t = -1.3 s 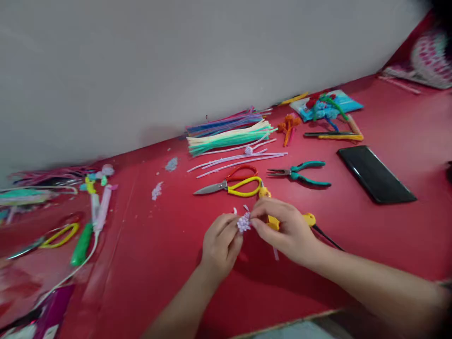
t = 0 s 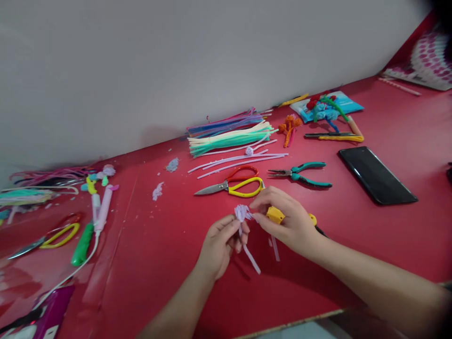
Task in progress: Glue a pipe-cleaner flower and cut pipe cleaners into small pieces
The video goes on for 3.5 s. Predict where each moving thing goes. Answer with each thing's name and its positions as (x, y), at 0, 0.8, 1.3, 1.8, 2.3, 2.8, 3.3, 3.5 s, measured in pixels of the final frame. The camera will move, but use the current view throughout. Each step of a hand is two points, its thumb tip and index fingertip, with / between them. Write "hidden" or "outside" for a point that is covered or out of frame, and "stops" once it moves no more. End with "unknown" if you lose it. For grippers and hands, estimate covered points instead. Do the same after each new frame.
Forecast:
lilac pipe-cleaner flower with stem: (242, 216) (244, 220) (239, 213) (225, 207) (230, 214) (251, 222) (237, 215) (215, 204)
yellow hot glue gun: (274, 215) (274, 215) (274, 215) (271, 216) (282, 203) (272, 218) (279, 206) (275, 206)
left hand: (240, 222)/(248, 232) (244, 224)/(249, 236) (239, 219)/(247, 222) (229, 214)/(232, 215) (236, 222)/(232, 227) (258, 232)/(256, 236) (240, 224)/(243, 225) (221, 214)/(223, 214)
right hand: (260, 215)/(254, 212) (255, 220)/(247, 216) (263, 206)/(256, 204) (292, 220)/(282, 210) (278, 211)/(279, 200) (259, 230)/(262, 216) (269, 209)/(266, 202) (270, 214)/(272, 208)

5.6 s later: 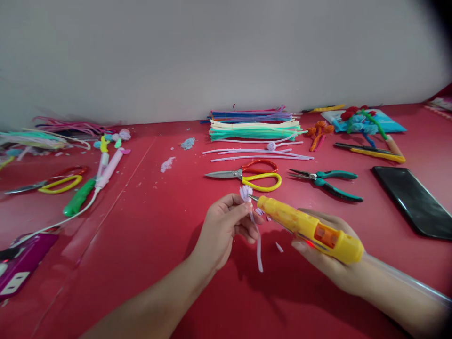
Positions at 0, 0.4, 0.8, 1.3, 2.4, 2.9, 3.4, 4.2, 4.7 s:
lilac pipe-cleaner flower with stem: (246, 196) (246, 196) (235, 187) (241, 191) (272, 217) (274, 220) stops
yellow hot glue gun: (310, 229) (309, 230) (293, 208) (284, 202) (290, 199) stops
small lilac pipe-cleaner petal: (280, 248) (280, 248) (280, 248) (280, 248) (281, 218) (281, 217) (280, 217) hidden hidden
left hand: (251, 204)/(250, 210) (251, 203)/(249, 210) (240, 195)/(238, 200) (244, 199)/(242, 205) (274, 226)/(272, 231) (278, 228)/(276, 235) (277, 227)/(276, 234) (277, 227)/(278, 234) (276, 229)/(278, 238)

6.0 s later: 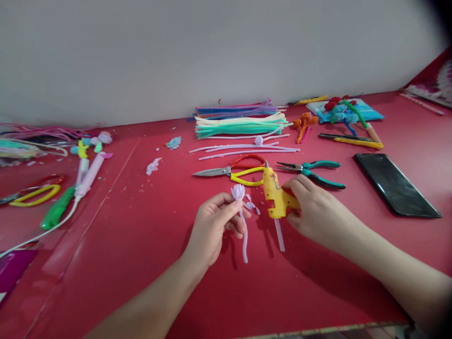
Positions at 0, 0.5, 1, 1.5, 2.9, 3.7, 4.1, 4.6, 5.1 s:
lilac pipe-cleaner flower with stem: (239, 195) (233, 193) (235, 194) (235, 193) (230, 190) (241, 197) (253, 205) (258, 212) (259, 212)
yellow hot glue gun: (276, 196) (292, 221) (290, 221) (289, 222) (277, 204) stops
small lilac pipe-cleaner petal: (258, 211) (258, 211) (258, 211) (258, 211) (258, 211) (264, 198) (266, 210) stops
left hand: (240, 203)/(242, 211) (235, 200)/(237, 209) (238, 202)/(240, 212) (237, 202)/(240, 212) (233, 198)/(235, 205) (242, 204)/(244, 213) (254, 212)/(254, 220) (261, 218)/(260, 227) (260, 219)/(260, 228)
right hand: (293, 210)/(286, 198) (277, 234)/(282, 230) (276, 233)/(285, 232) (274, 233)/(287, 234) (290, 211)/(279, 200) (274, 206)/(259, 198) (276, 214)/(269, 210) (273, 209)/(268, 211) (274, 210)/(268, 212)

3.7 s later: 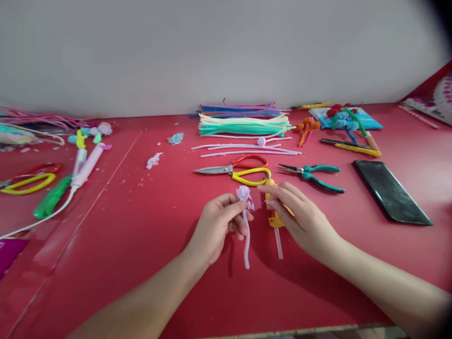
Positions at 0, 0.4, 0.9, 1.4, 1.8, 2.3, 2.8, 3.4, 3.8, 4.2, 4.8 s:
lilac pipe-cleaner flower with stem: (244, 196) (255, 204) (260, 211) (261, 211) (261, 210) (262, 210) (262, 210) (244, 193) (239, 190) stops
yellow hot glue gun: (274, 207) (274, 207) (274, 207) (274, 207) (274, 207) (274, 207) (274, 207) (277, 205) (282, 204) (294, 217) (291, 217)
small lilac pipe-cleaner petal: (267, 198) (268, 209) (266, 211) (266, 210) (266, 208) hidden hidden hidden hidden hidden hidden
left hand: (245, 202)/(246, 211) (257, 211)/(256, 219) (262, 217)/(261, 226) (262, 218)/(262, 227) (262, 217)/(262, 227) (262, 218)/(265, 228) (263, 219)/(265, 227) (243, 201)/(250, 208) (240, 199)/(243, 205) stops
right hand: (276, 206)/(262, 197) (278, 214)/(272, 209) (275, 209)/(271, 211) (276, 210)/(271, 212) (279, 213)/(272, 209) (279, 218)/(272, 215) (279, 217)/(272, 214) (294, 217)/(287, 202) (290, 218)/(285, 206) (282, 232)/(285, 228) (279, 231)/(284, 229)

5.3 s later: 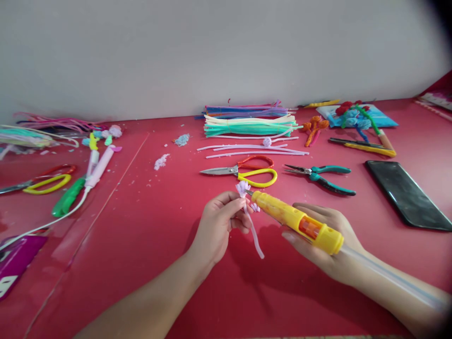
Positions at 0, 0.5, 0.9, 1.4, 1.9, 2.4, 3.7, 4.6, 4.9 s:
lilac pipe-cleaner flower with stem: (243, 191) (243, 191) (242, 191) (237, 187) (237, 188) (250, 197) (261, 207) (263, 206) (266, 207)
yellow hot glue gun: (297, 221) (296, 222) (293, 222) (285, 203) (286, 196) stops
small lilac pipe-cleaner petal: (258, 208) (258, 208) (258, 208) (258, 208) (256, 207) (267, 201) (268, 206) hidden hidden
left hand: (244, 200)/(247, 208) (244, 200)/(246, 208) (242, 199)/(243, 205) (239, 197)/(242, 202) (237, 198)/(241, 204) (251, 206)/(253, 215) (259, 215)/(260, 225) (262, 215)/(266, 221) (262, 218)/(266, 222)

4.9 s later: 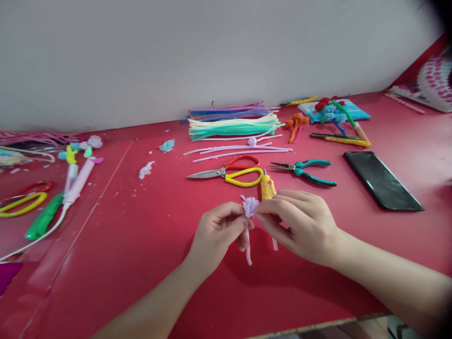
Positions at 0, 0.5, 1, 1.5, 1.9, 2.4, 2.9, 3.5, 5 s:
lilac pipe-cleaner flower with stem: (250, 207) (250, 208) (236, 194) (221, 187) (221, 188) (222, 188) (222, 188) (213, 184) (236, 197)
yellow hot glue gun: (269, 194) (269, 194) (273, 201) (280, 202) (280, 211) (278, 211) (278, 211) (271, 202) (265, 214)
small lilac pipe-cleaner petal: (241, 209) (241, 209) (241, 209) (241, 209) (241, 209) (241, 209) (241, 209) (241, 209) (254, 196)
left hand: (248, 218)/(252, 222) (247, 219)/(250, 225) (233, 203)/(240, 209) (221, 197)/(228, 198) (223, 198)/(226, 201) (223, 198)/(228, 201) (223, 197)/(228, 200) (216, 193)/(220, 197) (235, 205)/(241, 214)
right hand: (267, 220)/(259, 215) (267, 221)/(259, 217) (290, 209)/(286, 200) (275, 212)/(271, 201) (267, 225)/(271, 220) (264, 225)/(270, 219) (265, 225)/(269, 219) (273, 209)/(266, 203) (268, 201)/(255, 198)

